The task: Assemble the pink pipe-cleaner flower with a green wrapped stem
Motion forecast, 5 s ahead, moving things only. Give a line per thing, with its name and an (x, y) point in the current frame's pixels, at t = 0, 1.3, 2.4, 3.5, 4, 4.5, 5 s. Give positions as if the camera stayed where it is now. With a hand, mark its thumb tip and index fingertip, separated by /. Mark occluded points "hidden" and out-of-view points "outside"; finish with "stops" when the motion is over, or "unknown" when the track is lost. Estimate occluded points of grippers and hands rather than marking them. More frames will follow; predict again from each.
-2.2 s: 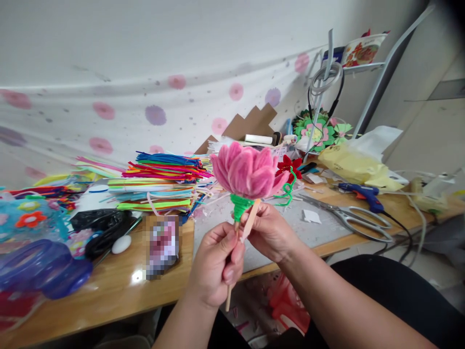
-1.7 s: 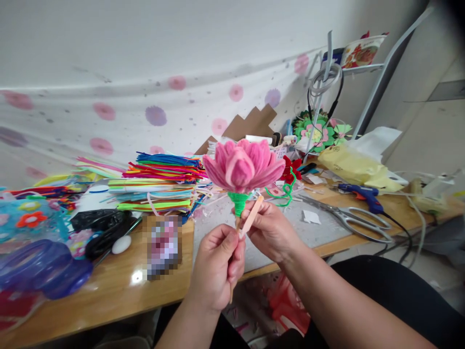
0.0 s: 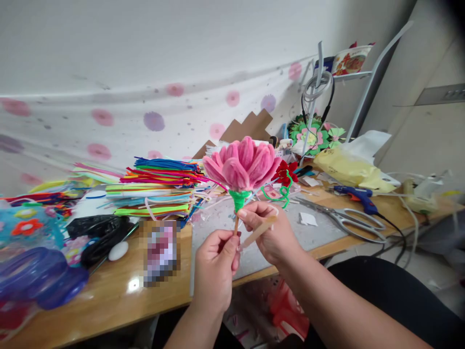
pink pipe-cleaner flower on a wooden stem: (241, 175) (229, 184) (220, 184) (220, 182) (222, 185) stops
blue hot glue gun: (360, 195) (360, 195) (360, 195) (361, 186) (327, 226) (306, 247) (310, 252)
left hand: (238, 234)/(239, 241) (235, 213)/(233, 220) (230, 221)/(232, 219) (238, 211)/(238, 213) (233, 215)/(238, 221) (238, 217)/(244, 222) (241, 218)/(247, 224)
right hand: (238, 214)/(243, 217) (232, 220)/(236, 231) (281, 225)/(273, 222) (364, 194)/(368, 201) (310, 252)/(303, 234) (286, 255)/(298, 267) (287, 252)/(303, 266)

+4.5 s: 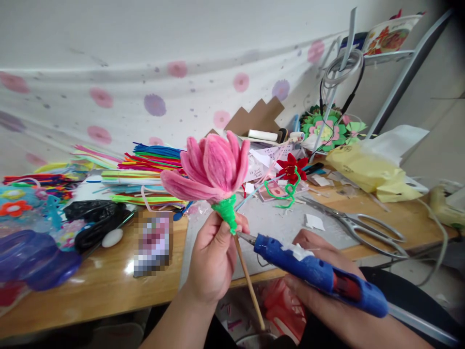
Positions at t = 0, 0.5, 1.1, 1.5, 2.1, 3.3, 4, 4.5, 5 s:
pink pipe-cleaner flower on a wooden stem: (216, 180) (220, 181) (205, 185) (208, 182) (198, 176) (190, 187) (190, 191) (196, 189) (199, 190)
blue hot glue gun: (318, 271) (323, 275) (325, 278) (388, 227) (380, 198) (375, 205) stops
left hand: (232, 220)/(239, 226) (236, 220)/(243, 228) (233, 220)/(239, 228) (226, 218)/(233, 222) (223, 208)/(226, 211) (215, 212)/(219, 216) (216, 214)/(221, 224) (220, 216)/(223, 219) (223, 218)/(226, 219)
right hand: (288, 271)/(302, 287) (289, 266)/(309, 286) (293, 264)/(306, 280) (335, 232)/(336, 218) (382, 192)/(386, 190) (244, 239)/(237, 228) (242, 251)/(220, 223) (245, 252)/(224, 219) (249, 250)/(227, 223)

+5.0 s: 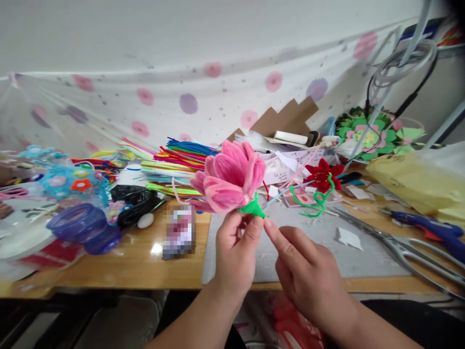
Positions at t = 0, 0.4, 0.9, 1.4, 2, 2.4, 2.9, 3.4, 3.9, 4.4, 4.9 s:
pink pipe-cleaner flower on a wooden stem: (235, 185) (230, 193) (226, 191) (226, 188) (238, 178) (237, 176) (251, 174) (268, 178) (286, 187) (268, 177) (275, 179)
left hand: (260, 217)/(261, 218) (257, 212)/(252, 208) (253, 211)/(248, 212) (255, 211)/(249, 211) (268, 218)/(263, 223) (265, 217)/(263, 221) (256, 216)/(262, 233) (264, 225)/(265, 239) (274, 235)/(275, 240) (265, 220)/(265, 232) (268, 224)/(267, 244)
right hand: (282, 254)/(266, 222) (278, 253)/(262, 225) (274, 247)/(260, 215) (279, 252)/(257, 215) (279, 242)/(261, 213) (277, 244)/(265, 228) (271, 253)/(281, 250) (292, 230)/(299, 236) (284, 228)/(303, 224) (314, 221)/(313, 216) (278, 232)/(272, 231)

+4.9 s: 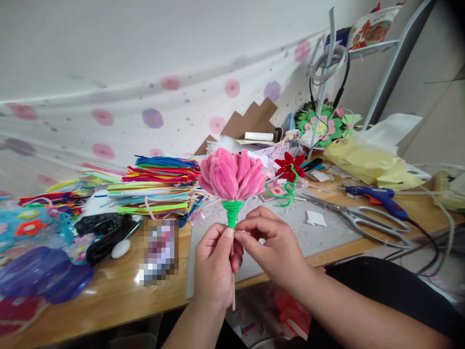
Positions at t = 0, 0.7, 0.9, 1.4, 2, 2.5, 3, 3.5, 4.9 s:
pink pipe-cleaner flower on a wooden stem: (232, 183) (216, 184) (207, 185) (213, 184) (207, 189) (196, 192) (194, 195) (227, 190) (239, 191)
left hand: (230, 227)/(231, 246) (219, 224)/(221, 237) (212, 222)/(213, 234) (218, 221)/(218, 235) (209, 228)/(212, 237) (194, 242)/(201, 248) (196, 238)/(200, 251) (229, 230)/(233, 233) (245, 244)/(244, 238)
right hand: (239, 232)/(234, 232) (301, 225)/(299, 230) (309, 243)/(305, 244) (300, 253)/(307, 261) (293, 261)/(297, 269) (276, 259)/(286, 266) (277, 262)/(285, 267) (296, 262)/(296, 256) (312, 258)/(319, 251)

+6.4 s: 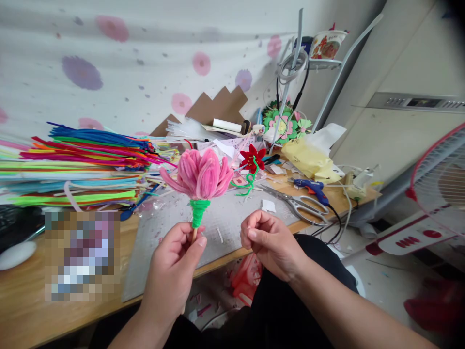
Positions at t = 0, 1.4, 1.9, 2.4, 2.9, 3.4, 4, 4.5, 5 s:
pink pipe-cleaner flower on a wooden stem: (201, 182) (206, 180) (209, 182) (177, 178) (151, 194) (122, 212) (179, 194) (184, 187) (185, 194)
left hand: (203, 236)/(203, 232) (201, 234)/(205, 232) (218, 244)/(207, 237) (169, 229)/(181, 233) (147, 246)/(148, 264) (132, 255)/(140, 263) (176, 230)/(181, 236) (187, 222)/(187, 237) (183, 228)/(185, 241)
right hand: (250, 230)/(254, 232) (234, 269)/(251, 262) (216, 240)/(213, 243) (270, 237)/(278, 246) (229, 255)/(229, 262) (189, 265)/(199, 278) (186, 203)/(179, 182) (207, 213)/(200, 213) (199, 210)/(202, 185)

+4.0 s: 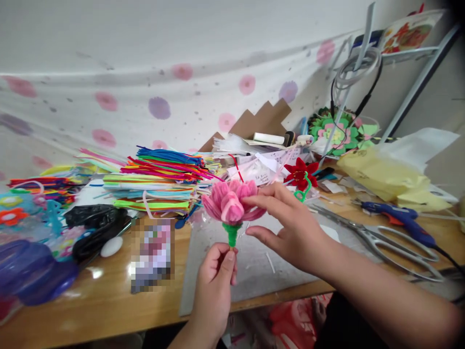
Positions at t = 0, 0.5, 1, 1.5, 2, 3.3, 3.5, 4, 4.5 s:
pink pipe-cleaner flower on a wooden stem: (232, 209) (244, 205) (240, 211) (242, 210) (240, 211) (240, 207) (240, 207) (239, 209) (237, 214)
left hand: (233, 249)/(236, 256) (245, 243)/(245, 260) (240, 249)/(241, 263) (241, 248)/(241, 265) (237, 248)/(235, 265) (233, 250)/(237, 259) (236, 248)/(237, 261) (237, 252)/(236, 265) (236, 259)/(232, 271)
right hand: (250, 225)/(244, 202) (276, 240)/(266, 239) (277, 241)/(281, 213) (273, 244)/(265, 249) (264, 254)/(257, 256) (248, 233)/(257, 225) (250, 228)/(258, 230) (252, 221)/(265, 220) (251, 289)/(245, 293)

